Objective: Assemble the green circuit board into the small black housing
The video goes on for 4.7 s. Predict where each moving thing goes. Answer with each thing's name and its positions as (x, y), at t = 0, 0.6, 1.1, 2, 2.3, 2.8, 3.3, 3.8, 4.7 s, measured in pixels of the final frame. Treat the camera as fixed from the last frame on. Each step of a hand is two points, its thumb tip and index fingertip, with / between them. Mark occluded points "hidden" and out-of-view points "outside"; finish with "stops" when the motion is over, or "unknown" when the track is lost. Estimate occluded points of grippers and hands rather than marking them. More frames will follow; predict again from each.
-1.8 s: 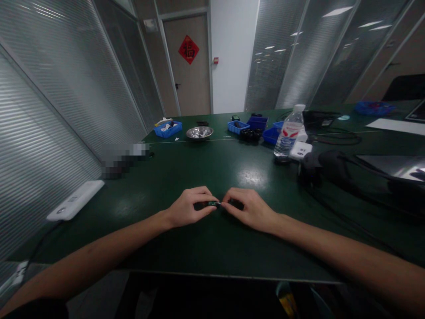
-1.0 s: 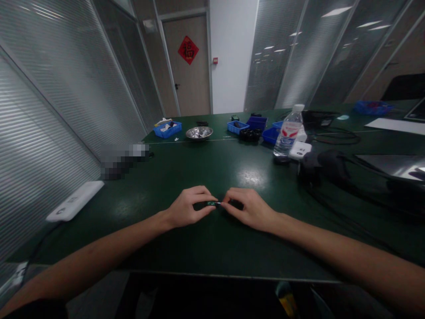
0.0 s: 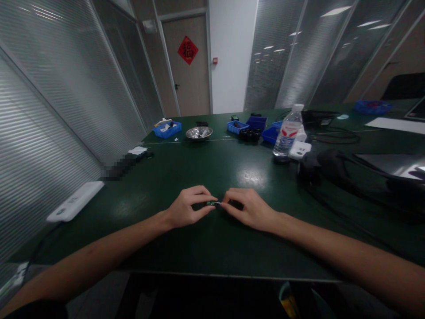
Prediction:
left hand: (213, 209)/(220, 201) (212, 207)/(219, 200) (214, 212)/(222, 204) (216, 211)/(223, 204) (216, 212)/(225, 205) (219, 214)/(224, 210) (218, 211)/(222, 211) (219, 208)/(223, 208) (220, 206)/(224, 201)

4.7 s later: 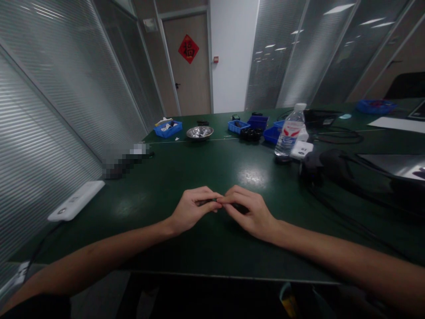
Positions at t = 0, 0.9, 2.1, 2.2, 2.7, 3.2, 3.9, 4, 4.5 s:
small black housing: (214, 202) (214, 203) (191, 183) (182, 178) (174, 173) (175, 174) (172, 176) hidden hidden
left hand: (221, 207)/(225, 201) (217, 210)/(217, 204) (189, 185)/(194, 181) (181, 180)/(186, 177) (171, 176)/(177, 172) (174, 175)/(177, 171) (173, 177)/(174, 173) (169, 176)/(172, 172) (147, 168)/(150, 169)
right hand: (226, 206)/(219, 205) (229, 203)/(221, 200) (232, 193)/(225, 190) stops

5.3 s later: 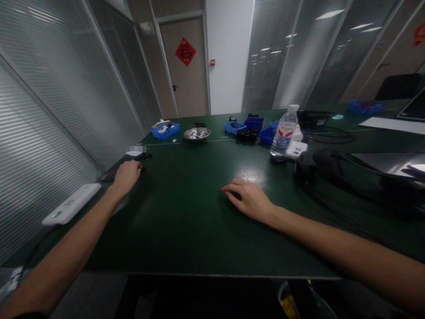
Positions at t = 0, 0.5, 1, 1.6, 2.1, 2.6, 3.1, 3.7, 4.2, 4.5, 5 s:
small black housing: hidden hidden hidden (216, 196) (215, 198) (217, 200) (217, 200) (217, 199) (217, 199) (215, 197) (163, 175)
right hand: (228, 193)/(222, 191) (228, 194)/(221, 191) (228, 194)/(222, 192) (227, 196)/(220, 194) (227, 200)/(224, 199) (226, 202)/(223, 202) (225, 200)/(223, 200) (226, 197)/(224, 197) stops

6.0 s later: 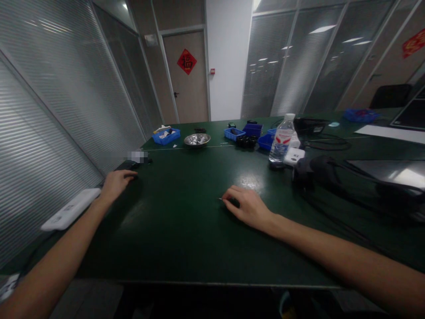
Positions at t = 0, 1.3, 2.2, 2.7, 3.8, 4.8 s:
small black housing: (135, 175) hidden hidden hidden (183, 189) (215, 205)
left hand: (134, 177)/(137, 174) (135, 177)/(139, 176) (134, 176)/(138, 176) (134, 177)/(136, 176) (179, 190)/(184, 189) (214, 208)/(219, 202)

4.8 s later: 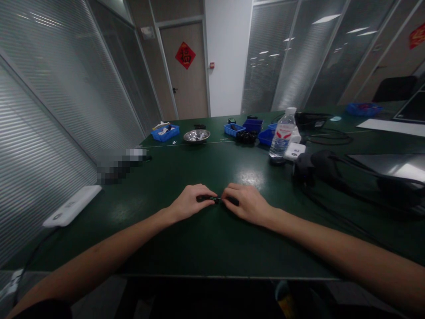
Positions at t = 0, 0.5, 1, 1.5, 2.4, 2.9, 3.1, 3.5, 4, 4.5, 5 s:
small green circuit board: (216, 198) hidden hidden hidden hidden hidden hidden (209, 190) (209, 190) (209, 190) hidden
left hand: (214, 204)/(219, 198) (213, 204)/(221, 200) (215, 205)/(221, 200) (218, 206)/(222, 200) (216, 201)/(224, 194) (208, 189)/(217, 190) (208, 191)/(216, 189) (198, 185)/(201, 175) (198, 186)/(200, 176) (198, 186)/(201, 176) (213, 201)/(215, 197)

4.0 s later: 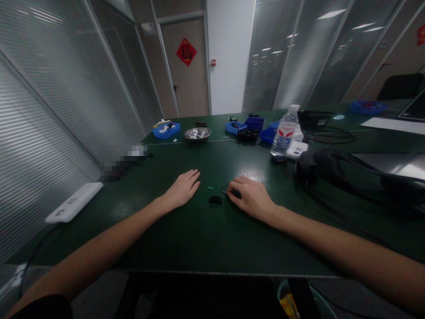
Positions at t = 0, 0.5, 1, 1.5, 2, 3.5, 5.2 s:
small black housing: (216, 199) (216, 199) (214, 194) (178, 179) (142, 173) (140, 173) hidden
left hand: (199, 184)/(201, 174) (199, 184)/(202, 174) (214, 198)/(216, 195) (177, 181)/(181, 175) (141, 175)/(144, 172) (139, 174)/(143, 173) unknown

